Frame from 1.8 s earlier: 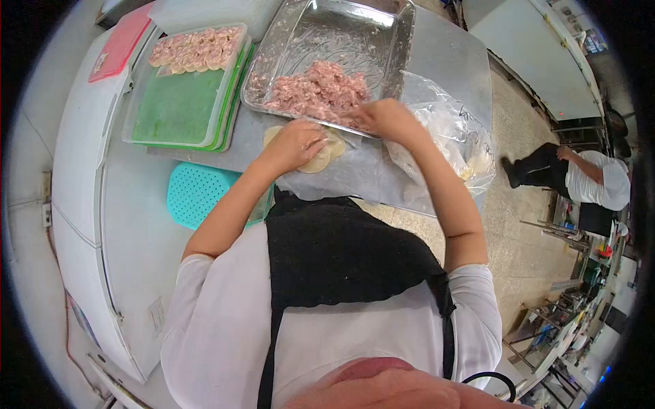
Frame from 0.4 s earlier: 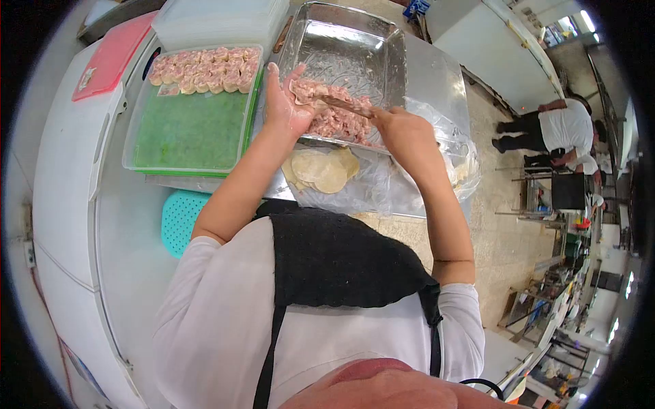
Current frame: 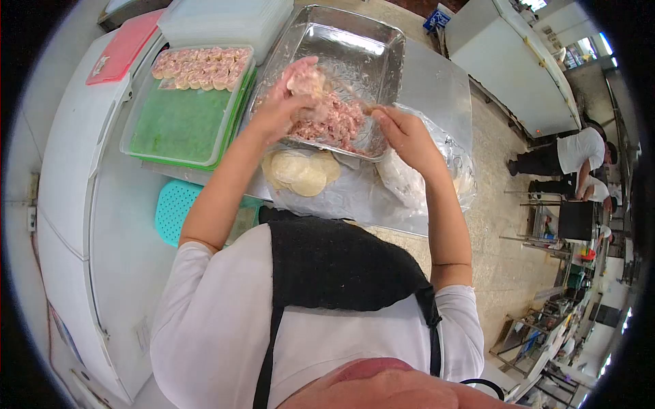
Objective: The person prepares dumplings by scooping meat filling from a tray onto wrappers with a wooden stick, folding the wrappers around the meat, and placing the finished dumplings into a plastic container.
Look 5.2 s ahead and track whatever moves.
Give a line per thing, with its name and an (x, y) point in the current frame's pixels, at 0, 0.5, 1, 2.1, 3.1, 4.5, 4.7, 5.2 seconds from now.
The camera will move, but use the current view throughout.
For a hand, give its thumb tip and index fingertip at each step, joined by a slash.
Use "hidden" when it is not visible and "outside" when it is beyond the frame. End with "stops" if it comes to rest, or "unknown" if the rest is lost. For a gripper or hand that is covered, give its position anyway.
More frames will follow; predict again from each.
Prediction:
wooden stick: (354, 99) (340, 110) (340, 99) (221, 106) (299, 140) (356, 148) (321, 120) (359, 100)
dumpling (wrapper with meat filling): (305, 84) (298, 105) (265, 97) (170, 91) (174, 83) stops
dumpling (wrapper with meat filling): hidden hidden hidden hidden hidden (305, 155) (300, 163) (291, 160)
left hand: (312, 86)/(314, 62) (316, 122)/(320, 106) (266, 102)/(275, 71) (154, 106)/(157, 90) (171, 93)/(173, 67) (299, 149)/(298, 140) (295, 162)/(296, 154) (283, 163)/(289, 152)
right hand: (376, 111)/(372, 107) (366, 123)/(360, 112) (368, 115)/(366, 110) (234, 126)/(240, 114) (306, 171)/(312, 162) (378, 173)/(376, 163) (343, 130)/(349, 130) (307, 106)/(316, 104)

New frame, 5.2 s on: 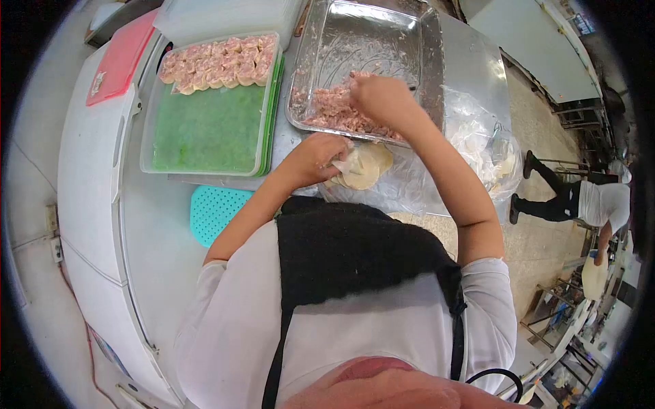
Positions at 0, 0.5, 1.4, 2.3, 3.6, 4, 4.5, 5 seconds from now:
wooden stick: (411, 88) (402, 88) (343, 102) (390, 106) (378, 120) (360, 114) (376, 101) (386, 109)
dumpling (wrapper with meat filling): (346, 160) (341, 152) (346, 156) (353, 121) (357, 115) (329, 96) (324, 98) (332, 102)
left hand: (338, 163)/(343, 151) (343, 153)/(351, 149) (354, 160)/(356, 146) (339, 106)/(353, 99) (317, 86)/(359, 84) (293, 71)/(334, 71) (337, 101)/(339, 69) (351, 112)/(348, 102)
right hand: (355, 96)/(363, 92) (349, 96)/(355, 93) (359, 97)/(367, 94) (402, 111)/(397, 124) (396, 129)/(394, 121) (393, 134)/(394, 126) (410, 125)/(408, 117) (417, 130)/(408, 117)

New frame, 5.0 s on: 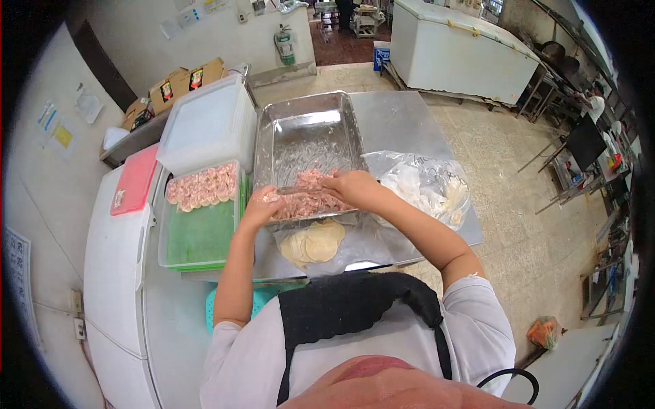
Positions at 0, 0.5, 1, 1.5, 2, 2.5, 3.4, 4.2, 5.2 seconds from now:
wooden stick: (300, 189) (329, 177) (328, 205) (350, 220) (330, 207) (319, 169) stops
dumpling (wrapper with meat filling): (271, 197) (281, 203) (304, 202) (319, 222) (286, 219) (211, 231) (221, 241) stops
left hand: (285, 200)/(282, 194) (297, 203)/(286, 180) (316, 213)/(306, 193) (340, 229)/(331, 209) (308, 228)/(297, 207) (227, 233)/(219, 229) (233, 243)/(225, 236) (231, 245)/(224, 237) (229, 248)/(223, 239)
right hand: (326, 195)/(320, 188) (353, 179)/(352, 176) (360, 207)/(356, 198) (381, 221)/(375, 212) (356, 212)/(350, 202) (322, 182)/(325, 179) (326, 180)/(333, 171) (321, 182)/(331, 177) (319, 183)/(328, 178)

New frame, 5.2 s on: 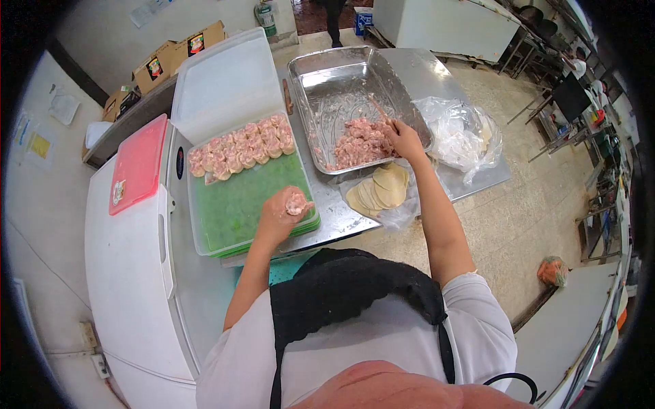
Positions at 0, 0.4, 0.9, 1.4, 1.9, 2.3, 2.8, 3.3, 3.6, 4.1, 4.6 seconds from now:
wooden stick: (382, 111) (381, 112) (381, 114) (381, 114) (383, 117) (381, 113) (382, 114) (381, 114) (385, 114) (390, 137) (416, 157)
dumpling (wrapper with meat filling): (295, 203) (295, 204) (298, 208) (296, 207) (214, 188) (210, 178) (209, 175) hidden hidden hidden hidden
left hand: (312, 204)/(300, 195) (312, 203)/(300, 194) (313, 207)/(302, 198) (313, 205)/(301, 197) (223, 190)/(212, 176) (218, 178)/(197, 156) (216, 177)/(202, 149) (299, 187)/(297, 164) (378, 210)/(383, 197) (398, 196)/(398, 180) (402, 182)/(399, 174)
right hand: (385, 126)/(390, 122) (385, 126)/(391, 121) (386, 126)/(391, 120) (387, 127)/(392, 121) (381, 127)/(387, 121) (384, 126)/(390, 120) (384, 126)/(392, 120) (388, 130)/(390, 126) (393, 133)/(396, 130) (401, 160)/(402, 157) (434, 177)/(426, 169)

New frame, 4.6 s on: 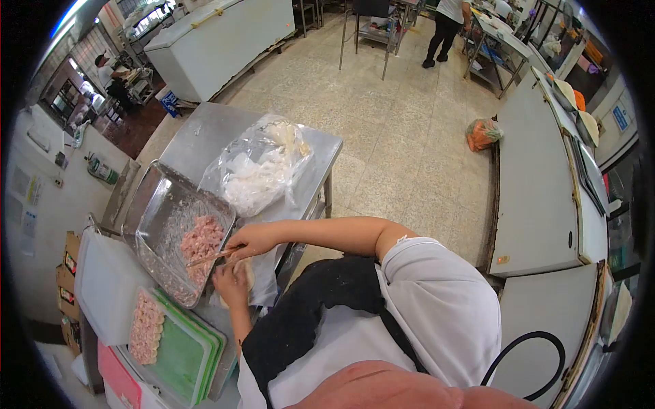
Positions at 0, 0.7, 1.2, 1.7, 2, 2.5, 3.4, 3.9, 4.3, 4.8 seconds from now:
wooden stick: (212, 258) (254, 201) (237, 217) (214, 281) (217, 288) (226, 283) (221, 272) (202, 258) (196, 232) (203, 216)
dumpling (wrapper with meat filling): hidden hidden hidden hidden hidden hidden hidden hidden (235, 268) (221, 266)
left hand: (238, 265)/(232, 261) (237, 274)/(227, 275) (227, 270)/(221, 274) (235, 281)/(219, 269) (246, 293)/(223, 281) (232, 293)/(222, 286) (229, 298)/(219, 297) (225, 283)/(221, 281) (232, 267)/(225, 262) (220, 274)/(217, 268)
right hand: (237, 258)/(231, 252) (279, 201)/(272, 201) (259, 216)/(253, 217) (240, 278)/(229, 267) (238, 277)/(229, 270) (241, 266)/(239, 264) (230, 259)/(226, 255) (220, 255)/(221, 250) (210, 218)/(209, 214) (213, 204)/(218, 201)

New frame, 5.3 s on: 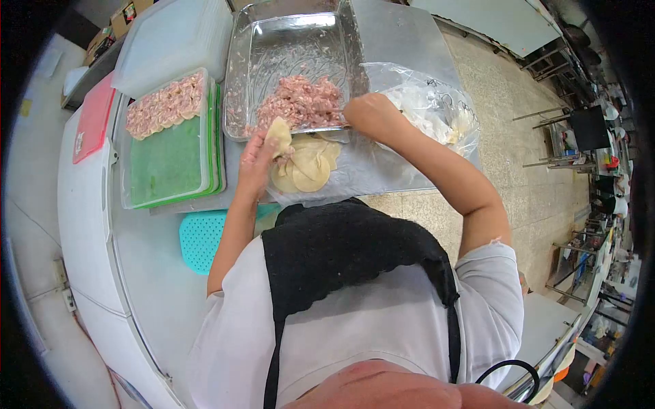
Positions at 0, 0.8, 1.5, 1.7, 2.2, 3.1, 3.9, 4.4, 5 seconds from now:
wooden stick: (330, 111) (291, 94) (275, 116) (261, 131) (265, 91) (304, 98) (340, 100) (336, 104) (305, 105)
dumpling (wrapper with meat filling): (278, 137) (242, 154) (273, 174) (270, 177) (250, 96) (257, 99) (263, 101) (276, 103) (261, 96)
left hand: (278, 137)/(278, 126) (223, 150)/(229, 140) (257, 163)/(266, 153) (264, 164)/(273, 158) (221, 93)/(239, 80) (274, 107)/(269, 70) (281, 101)/(273, 88) (298, 110)/(297, 99) (287, 107)/(280, 80)
right hand: (355, 114)/(358, 113) (313, 88)/(317, 88) (292, 113)/(296, 113) (282, 123)/(287, 121) (293, 99)/(296, 97) (334, 108)/(338, 107) (359, 107)/(355, 99) (369, 118)/(362, 112) (351, 118)/(342, 106)

